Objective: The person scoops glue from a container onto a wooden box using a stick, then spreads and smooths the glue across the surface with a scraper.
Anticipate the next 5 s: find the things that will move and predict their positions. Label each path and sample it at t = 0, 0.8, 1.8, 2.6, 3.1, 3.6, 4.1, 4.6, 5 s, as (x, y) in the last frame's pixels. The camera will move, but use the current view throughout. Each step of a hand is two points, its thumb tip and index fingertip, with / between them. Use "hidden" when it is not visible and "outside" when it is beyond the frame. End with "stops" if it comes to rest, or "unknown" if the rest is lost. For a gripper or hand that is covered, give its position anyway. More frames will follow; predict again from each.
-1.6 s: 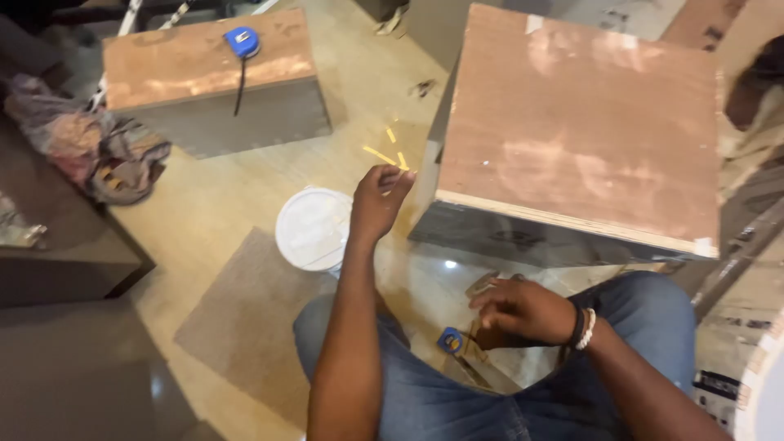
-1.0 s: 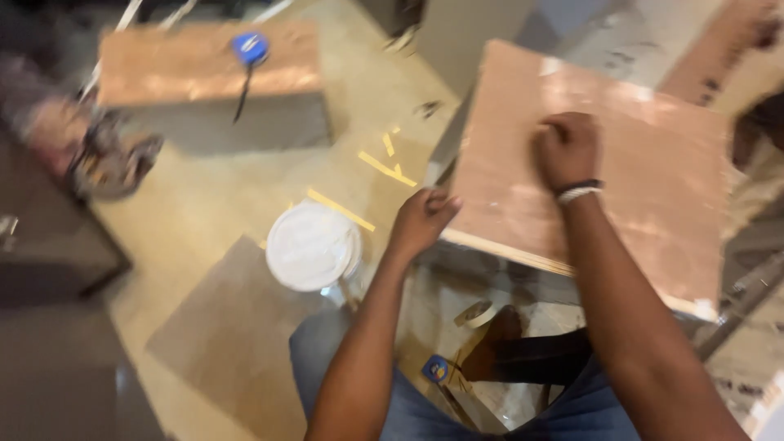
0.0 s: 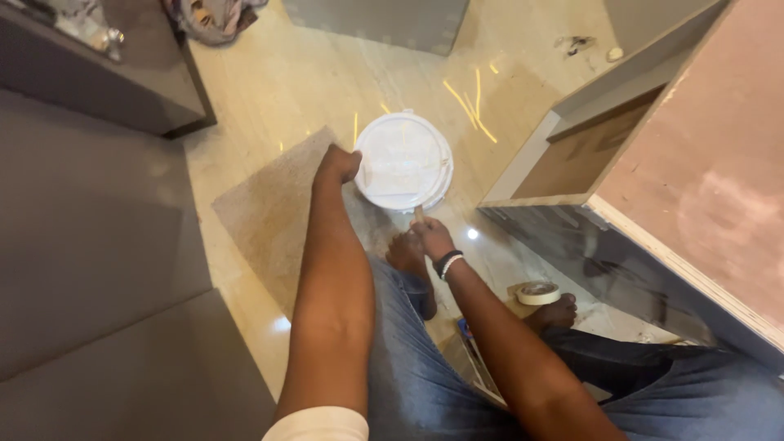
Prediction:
round white plastic lid: (399, 160) (395, 154) (342, 84) (336, 88) (325, 88) (324, 89) (410, 86) (451, 122) (464, 130)
flat wooden glue stick: (419, 214) (426, 210) (422, 197) (428, 189) (430, 193) (438, 192) (734, 204) (759, 283) (742, 287)
flat white rectangular scraper: (398, 178) (399, 170) (333, 126) (332, 128) (325, 129) (328, 129) (435, 140) (488, 194) (520, 210)
left hand: (359, 153)/(336, 152) (355, 144)/(341, 157) (281, 108)/(289, 111) (281, 106)/(288, 111) (271, 110)/(282, 113) (272, 113)/(282, 112) (336, 102)/(346, 101) (378, 124)/(387, 123) (385, 143)/(397, 137)
right hand: (413, 221)/(410, 225) (430, 226)/(424, 218) (440, 206)/(444, 198) (463, 234)/(456, 227) (467, 236)/(451, 237) (469, 248)/(454, 241) (688, 298)/(660, 257) (702, 331)/(732, 302) (716, 335)/(684, 333)

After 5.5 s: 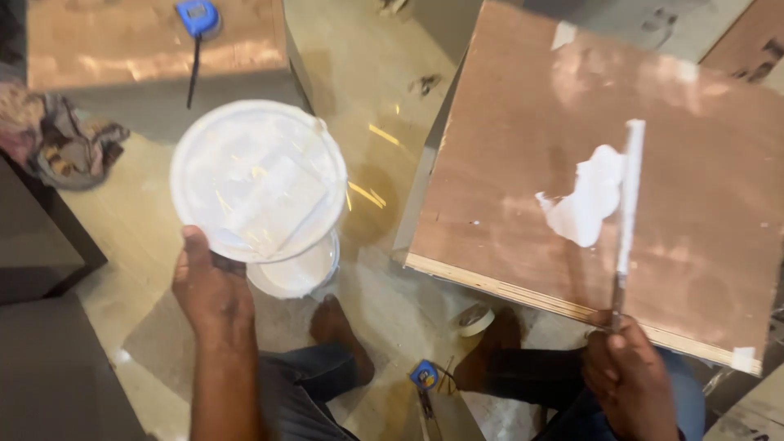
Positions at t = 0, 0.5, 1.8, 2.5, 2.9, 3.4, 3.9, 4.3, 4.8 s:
round white plastic lid: (258, 180) (198, 188) (144, 214) (115, 221) (111, 229) (122, 226) (298, 191) (326, 191) (313, 205)
flat wooden glue stick: (626, 233) (471, 267) (333, 260) (313, 280) (302, 283) (322, 275) (530, 226) (633, 269) (593, 285)
flat white rectangular scraper: (278, 203) (228, 206) (173, 224) (148, 226) (144, 231) (155, 228) (314, 209) (340, 208) (325, 222)
left hand: (186, 231)/(208, 217) (153, 254)/(171, 237) (107, 268)/(131, 252) (89, 288)/(103, 268) (88, 295)/(109, 277) (97, 290)/(122, 274) (236, 234)/(254, 233) (262, 230)/(282, 225) (251, 242)/(271, 231)
right hand: (615, 337)/(592, 321) (513, 358)/(505, 342) (374, 297)/(371, 287) (361, 304)/(349, 336) (348, 317)/(334, 314) (356, 312)/(337, 318) (540, 320)/(512, 278) (603, 338)/(627, 302) (602, 348)/(578, 334)

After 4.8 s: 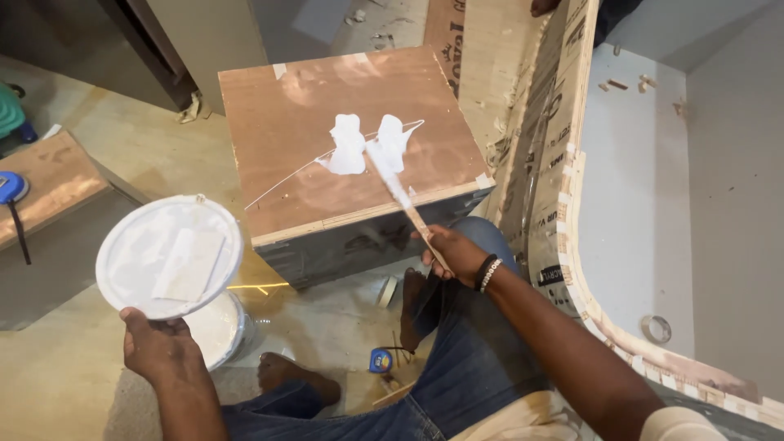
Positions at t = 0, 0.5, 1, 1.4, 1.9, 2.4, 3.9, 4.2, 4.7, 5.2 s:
round white plastic lid: (169, 256) (106, 285) (13, 329) (13, 324) (8, 325) outside (186, 224) (189, 220) (167, 239) (123, 259)
flat wooden glue stick: (403, 200) (315, 258) (233, 309) (220, 336) (226, 322) (218, 323) (413, 154) (412, 193) (403, 214) (339, 248)
flat white rectangular scraper: (189, 265) (131, 287) (48, 319) (45, 318) (43, 316) (28, 334) (205, 236) (212, 226) (189, 246) (150, 264)
left hand: (123, 310)/(142, 297) (70, 352)/(91, 333) (9, 401)/(27, 384) outside/(27, 376) outside/(16, 374) outside/(7, 389) (135, 288)/(150, 272) (149, 275)/(161, 269) (120, 295)/(141, 282) (84, 328)/(104, 309)
right hand: (431, 234)/(418, 237) (358, 297)/(349, 299) (275, 310)/(282, 307) (237, 336)/(242, 326) (271, 325)/(269, 319) (257, 325)/(254, 338) (436, 212)/(433, 184) (435, 233)/(432, 206) (433, 244)/(413, 253) (383, 276)/(372, 297)

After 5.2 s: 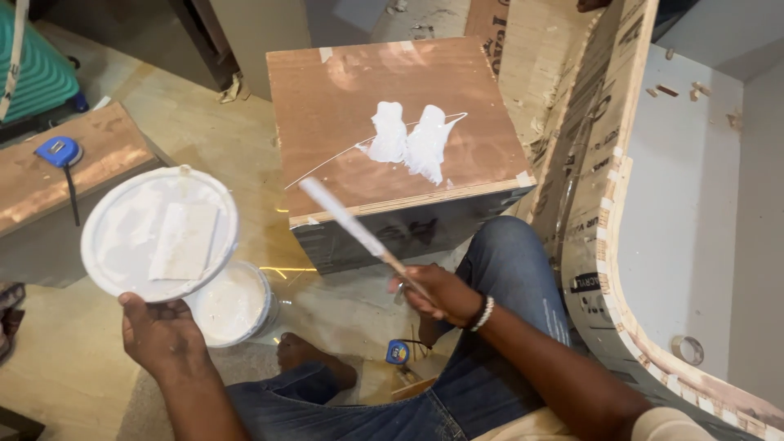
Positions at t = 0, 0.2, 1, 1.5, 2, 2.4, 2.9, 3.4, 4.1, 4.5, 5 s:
round white plastic lid: (159, 234) (115, 256) (53, 286) (43, 293) (28, 312) (32, 310) (40, 308) (116, 256) (159, 254) (152, 259) (150, 275)
flat wooden glue stick: (368, 240) (309, 260) (249, 316) (245, 301) (236, 293) (235, 300) (235, 305) (331, 212) (417, 203) (408, 213) (404, 207)
flat white rectangular scraper: (184, 241) (145, 256) (81, 279) (72, 284) (57, 298) (60, 297) (66, 296) (143, 252) (186, 251) (177, 259) (178, 275)
left hand: (119, 298)/(138, 281) (93, 321)/(106, 311) (46, 348)/(65, 333) (37, 346)/(59, 331) (27, 364)/(46, 349) (31, 362)/(51, 346) (40, 360)/(55, 346) (103, 315)/(120, 307) (136, 300)/(156, 300) (141, 309)/(145, 301) (130, 332)/(149, 311)
right hand: (411, 271)/(397, 292) (356, 300)/(353, 291) (261, 322)/(267, 307) (288, 307)/(289, 312) (276, 298)/(273, 307) (271, 305)/(268, 313) (275, 309)/(271, 322) (375, 251)/(358, 249) (454, 242)/(441, 229) (441, 238)/(434, 244) (434, 241)/(424, 262)

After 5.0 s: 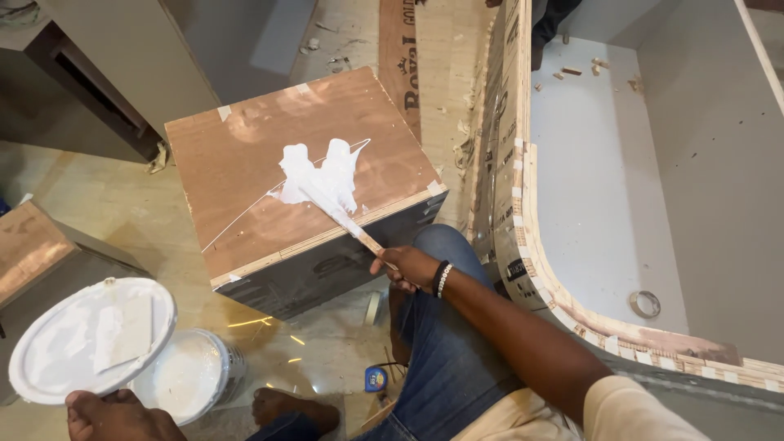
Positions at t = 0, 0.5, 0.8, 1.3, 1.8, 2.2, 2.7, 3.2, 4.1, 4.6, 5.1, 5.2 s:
round white plastic lid: (93, 339) (94, 337) (81, 350) (93, 334) (70, 355) outside (145, 394) (180, 362) (172, 369) stops
flat wooden glue stick: (347, 223) (338, 225) (326, 237) (324, 245) (309, 290) (274, 298) (236, 304) (216, 340) (207, 350) (191, 362) stops
flat white rectangular scraper: (124, 333) (125, 330) (113, 341) (124, 329) (102, 346) (18, 395) (161, 382) (189, 361) (181, 372) (178, 385) stops
left hand: (78, 401)/(97, 376) (78, 393)/(98, 378) (68, 407)/(88, 386) (74, 390)/(94, 374) (56, 412)/(77, 399) outside outside/(147, 439) (164, 401)/(169, 403) (161, 412)/(159, 414) (157, 412)/(152, 420) outside outside
right hand: (381, 250)/(376, 273) (364, 266)/(366, 271) (358, 261)/(345, 288) (360, 283)/(345, 306) (349, 316)/(342, 339) (329, 332)/(320, 350) (287, 319)/(288, 331) (252, 345)/(252, 341) (253, 357)/(251, 346) (235, 364)/(230, 350) (262, 369)/(257, 346) (282, 370)/(278, 355)

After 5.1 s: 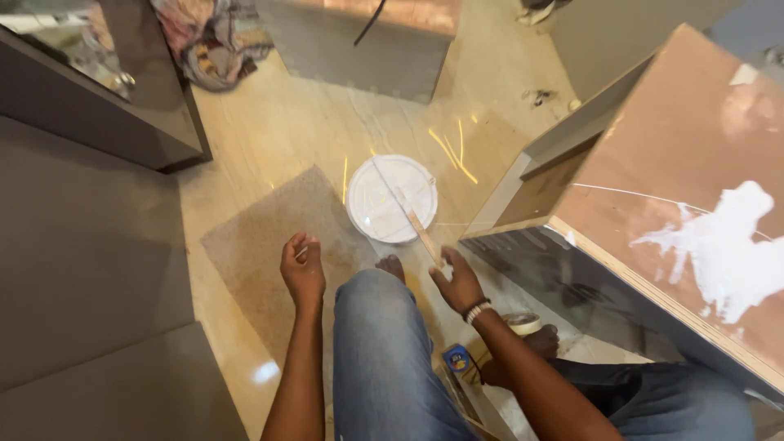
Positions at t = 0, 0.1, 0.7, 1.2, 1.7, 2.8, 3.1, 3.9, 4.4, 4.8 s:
flat white rectangular scraper: (388, 213) (388, 213) (388, 213) (388, 213) (388, 213) (388, 213) (388, 213) (402, 214) (411, 215) (394, 210)
left hand: (314, 241)/(303, 235) (314, 233)/(306, 225) (550, 227)/(538, 200) (536, 204)/(528, 195) (558, 214)/(543, 197) (565, 199)/(533, 182) (410, 165)/(399, 162) (363, 157)/(365, 153) (374, 159)/(371, 153) (380, 158)/(378, 149)
right hand: (432, 273)/(444, 252) (449, 297)/(453, 279) (579, 335)/(570, 315) (693, 349)/(679, 328) outside (754, 398)/(758, 382) (455, 303)/(464, 278) (432, 244)/(440, 238) (407, 227)/(428, 220) (414, 222)/(413, 224)

